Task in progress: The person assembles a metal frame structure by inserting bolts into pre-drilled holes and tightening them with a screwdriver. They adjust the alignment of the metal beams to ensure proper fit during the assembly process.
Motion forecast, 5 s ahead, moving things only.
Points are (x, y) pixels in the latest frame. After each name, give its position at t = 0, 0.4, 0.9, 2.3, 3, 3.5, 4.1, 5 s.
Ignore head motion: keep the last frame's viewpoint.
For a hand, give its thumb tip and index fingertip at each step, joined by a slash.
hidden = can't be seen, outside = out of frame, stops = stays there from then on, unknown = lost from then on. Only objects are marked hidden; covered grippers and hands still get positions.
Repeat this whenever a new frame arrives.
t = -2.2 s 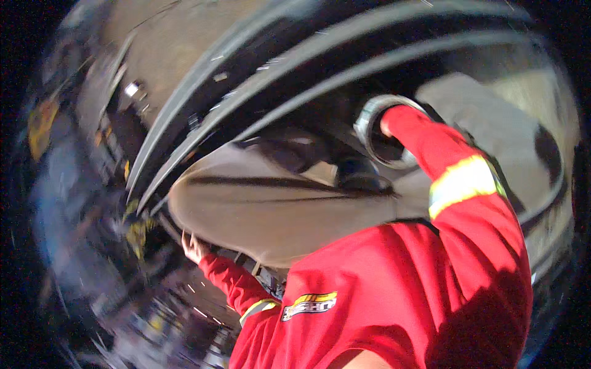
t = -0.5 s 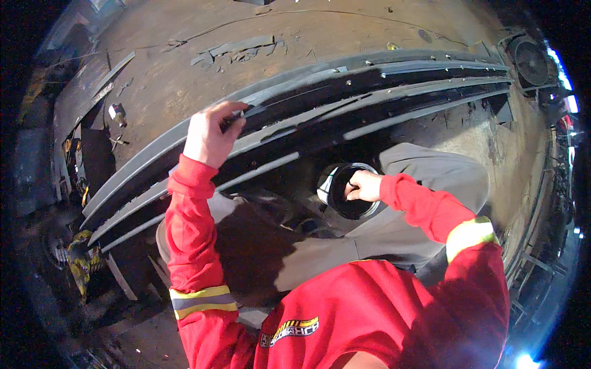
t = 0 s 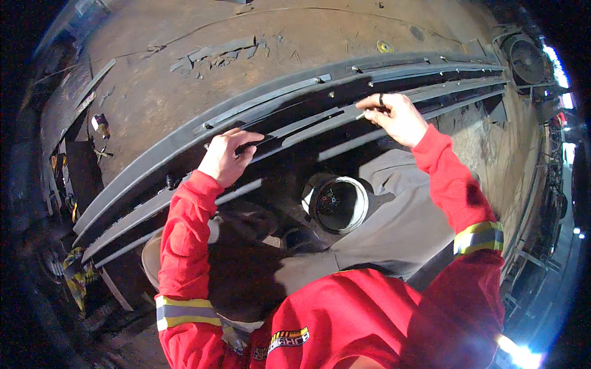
small steel bolt: (360, 116) (341, 109) (338, 112) (338, 112) (335, 111) (335, 112) (333, 110) (336, 106)
left hand: (252, 149)/(260, 138) (262, 151)/(271, 141) (265, 149)/(276, 139) (264, 143)/(274, 137) (262, 140)/(270, 134) stops
right hand: (369, 115)/(360, 106) (347, 105)/(340, 103) (344, 107)/(337, 107) (343, 111)/(337, 109) (339, 112)/(331, 109) (335, 110)/(328, 103) (336, 111)/(331, 106) (337, 109)/(336, 101)

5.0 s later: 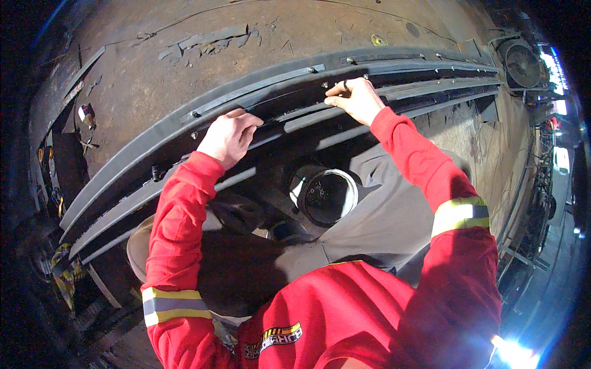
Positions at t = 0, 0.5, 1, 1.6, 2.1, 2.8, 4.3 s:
left hand: (253, 128)/(258, 124) (253, 129)/(258, 123) (254, 128)/(258, 124) (252, 129)/(257, 125) (254, 132)/(258, 126) (251, 123)/(257, 117) (261, 150)/(259, 131)
right hand: (330, 100)/(329, 93) (335, 101)/(330, 97) (332, 101)/(329, 97) (331, 100)/(328, 97) (330, 102)/(329, 99) (329, 101)/(328, 96) (332, 107)/(333, 104)

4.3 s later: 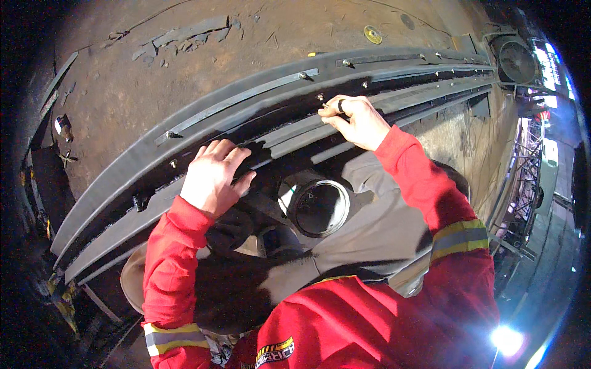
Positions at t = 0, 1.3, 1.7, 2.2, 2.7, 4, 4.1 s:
thin flat metal strip: (266, 138) (254, 133) (258, 126) (256, 128) (252, 133) (341, 98) (298, 93)
small steel bolt: (322, 116) (329, 110) (329, 108) (323, 106) (313, 107) (391, 98) (347, 83)
left hand: (248, 173)/(246, 152) (125, 191)/(119, 202) (84, 211)/(85, 215) (111, 238)/(110, 242) (134, 233)/(127, 223) (178, 219)/(170, 217) (174, 214)/(167, 211)
right hand: (326, 119)/(327, 115) (327, 109)/(333, 104) (326, 104)/(339, 105) (321, 102)/(338, 107) (316, 109)/(329, 109) (369, 90)/(381, 94) (364, 91)/(377, 96)

